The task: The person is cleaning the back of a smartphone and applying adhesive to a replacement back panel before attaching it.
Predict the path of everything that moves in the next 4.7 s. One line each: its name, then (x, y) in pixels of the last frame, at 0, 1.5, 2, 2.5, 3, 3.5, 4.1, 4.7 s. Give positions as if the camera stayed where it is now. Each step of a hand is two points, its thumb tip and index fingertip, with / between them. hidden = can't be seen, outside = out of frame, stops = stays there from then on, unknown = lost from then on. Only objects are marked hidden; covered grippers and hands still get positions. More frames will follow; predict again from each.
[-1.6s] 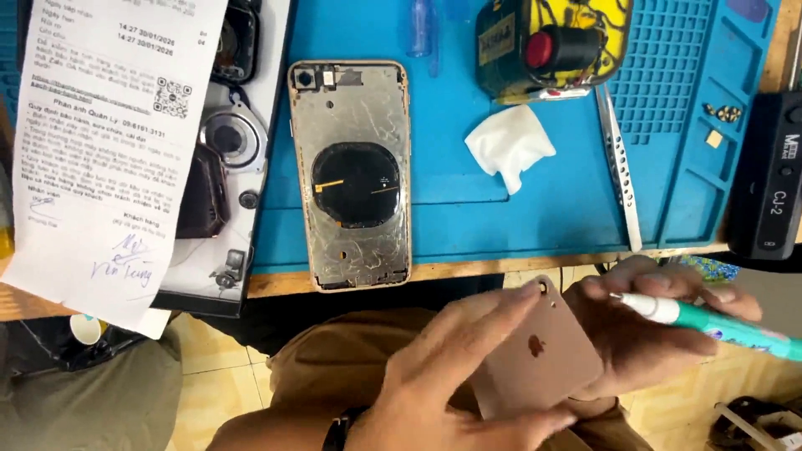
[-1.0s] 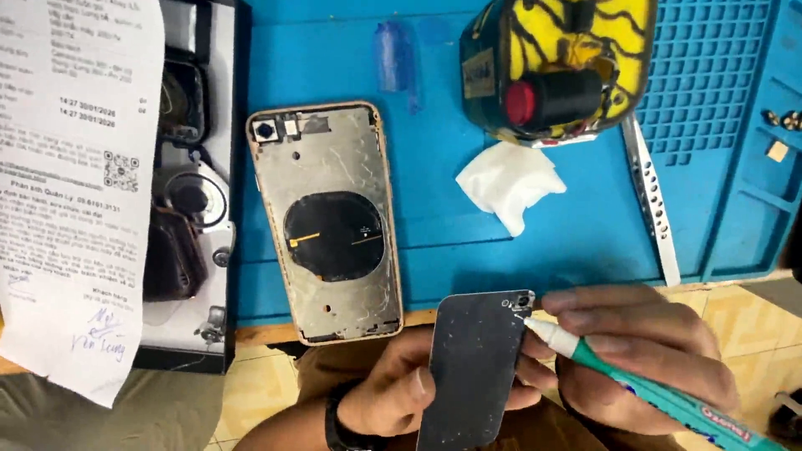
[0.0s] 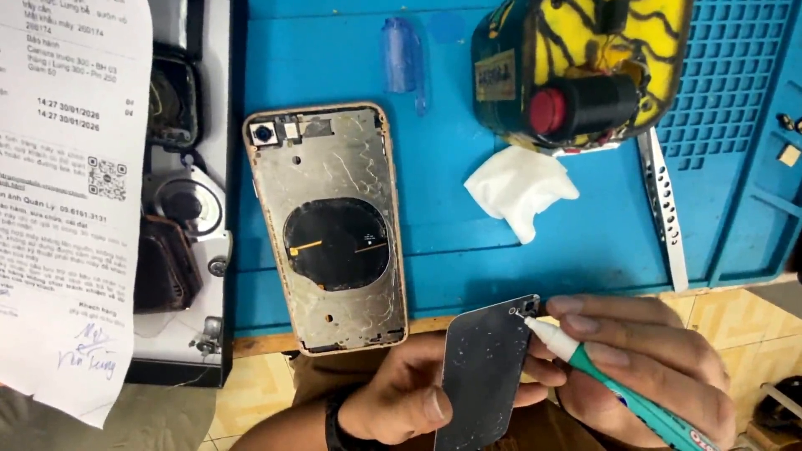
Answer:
pink phone back glass panel: (482, 378) (483, 376) (488, 376) (488, 378) (499, 376) outside (547, 449) outside
green and white pen: (623, 388) (632, 387) (636, 387) (637, 389) (696, 384) outside outside outside
left hand: (445, 393)/(522, 347) (444, 399)/(523, 342) (446, 401)/(511, 350) (447, 404)/(516, 352) (481, 440)/(527, 331) outside/(540, 425) outside outside
right hand: (559, 391)/(594, 347) (572, 385)/(592, 338) (575, 381)/(596, 339) (575, 381)/(601, 339) (687, 406)/(677, 352) outside outside/(799, 356) outside

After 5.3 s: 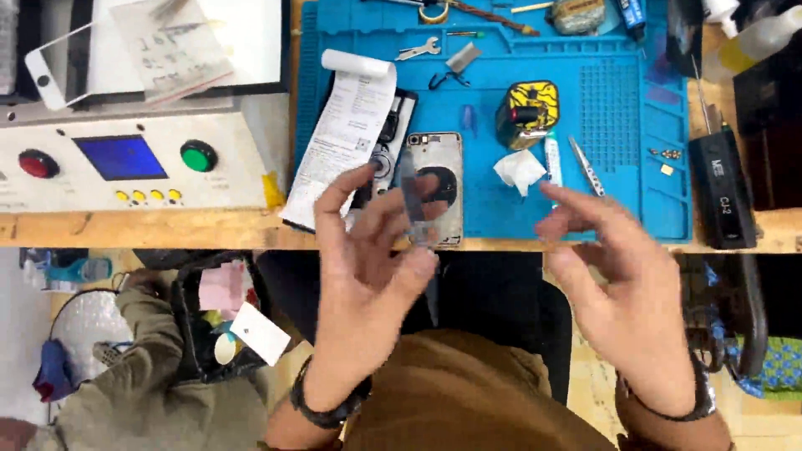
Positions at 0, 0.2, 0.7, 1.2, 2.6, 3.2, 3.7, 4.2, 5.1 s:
pink phone back glass panel: (420, 232) (444, 276) (521, 306) (647, 273) (639, 252) (464, 221) (459, 217) (461, 217) (431, 212)
smartphone body with exposed back: (436, 188) (436, 188) (436, 188) (436, 188) (474, 229) (428, 215) stops
left hand: (421, 255)/(377, 177) (421, 304)/(413, 170) (416, 264)/(453, 177) (403, 223)/(492, 219) (431, 239)/(495, 198) (392, 272)/(365, 252) (396, 250)/(368, 226) (401, 245)/(372, 225) (397, 234)/(375, 220)
right hand: (558, 236)/(544, 188) (548, 251)/(481, 268) (567, 313)/(481, 311) (695, 294)/(611, 256) (669, 283)/(609, 218) (487, 258)/(460, 212) (476, 250)/(453, 210) (478, 253)/(455, 212) (475, 260)/(443, 214)

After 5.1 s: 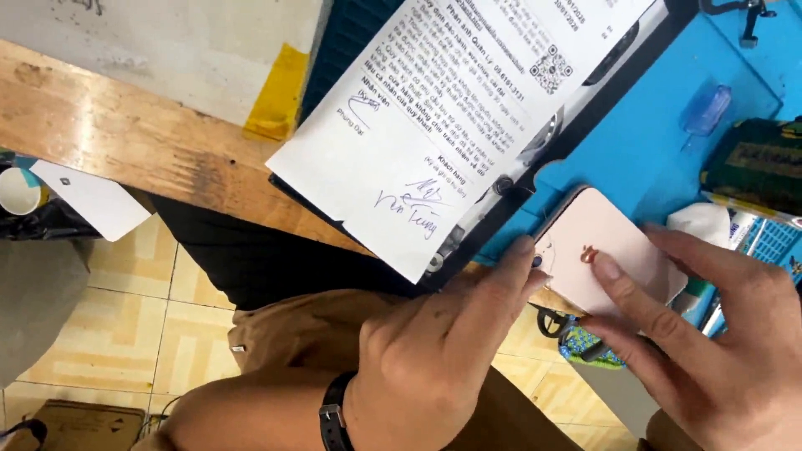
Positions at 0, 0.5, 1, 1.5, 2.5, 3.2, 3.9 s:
pink phone back glass panel: (608, 261) (629, 291) (756, 384) outside outside outside outside
smartphone body with exposed back: (604, 259) (628, 291) (763, 383) outside outside outside outside
left hand: (542, 281)/(524, 245) (564, 329)/(542, 270) outside/(738, 411) outside outside outside outside/(795, 401)
right hand: (597, 333)/(598, 253) (605, 321)/(660, 275) (714, 412)/(800, 323) outside outside outside outside

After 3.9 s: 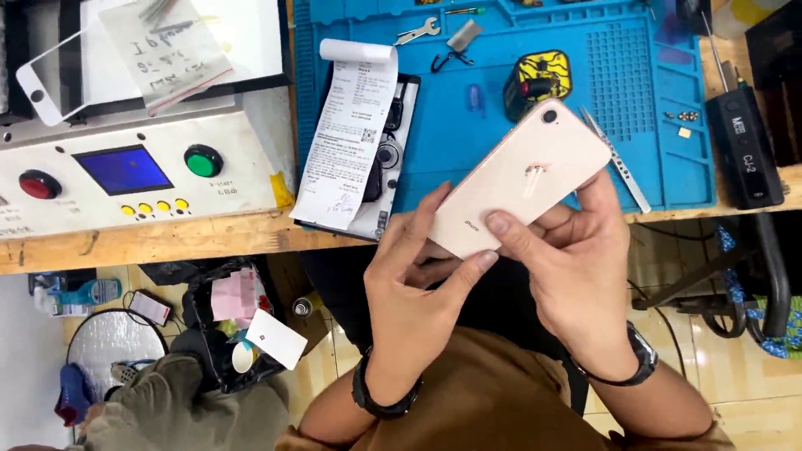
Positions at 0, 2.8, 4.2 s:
pink phone back glass panel: (520, 182) (649, 332) (669, 243)
smartphone body with exposed back: (519, 182) (649, 332) (669, 243)
left hand: (488, 258)/(443, 187) outside (571, 357)/(606, 337)
right hand: (493, 221)/(542, 154) (657, 314)/(622, 298) (725, 207)/(679, 183)

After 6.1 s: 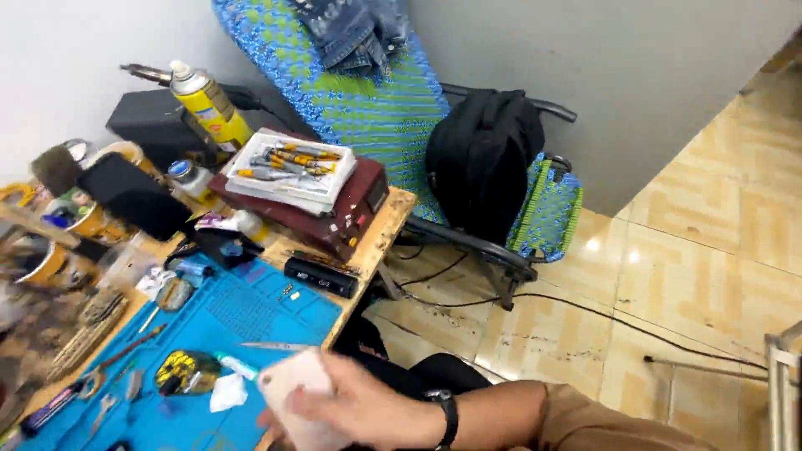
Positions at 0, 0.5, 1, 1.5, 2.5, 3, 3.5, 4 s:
pink phone back glass panel: (305, 401) (297, 396) outside outside outside outside outside outside
smartphone body with exposed back: (305, 401) (297, 396) outside outside outside outside outside outside
yellow rubber band: hidden (302, 398) outside outside outside outside outside outside
left hand: (374, 427)/(358, 408) outside outside outside outside outside outside outside
right hand: (294, 402)/(275, 379) (297, 374)/(273, 367) outside outside outside outside outside outside

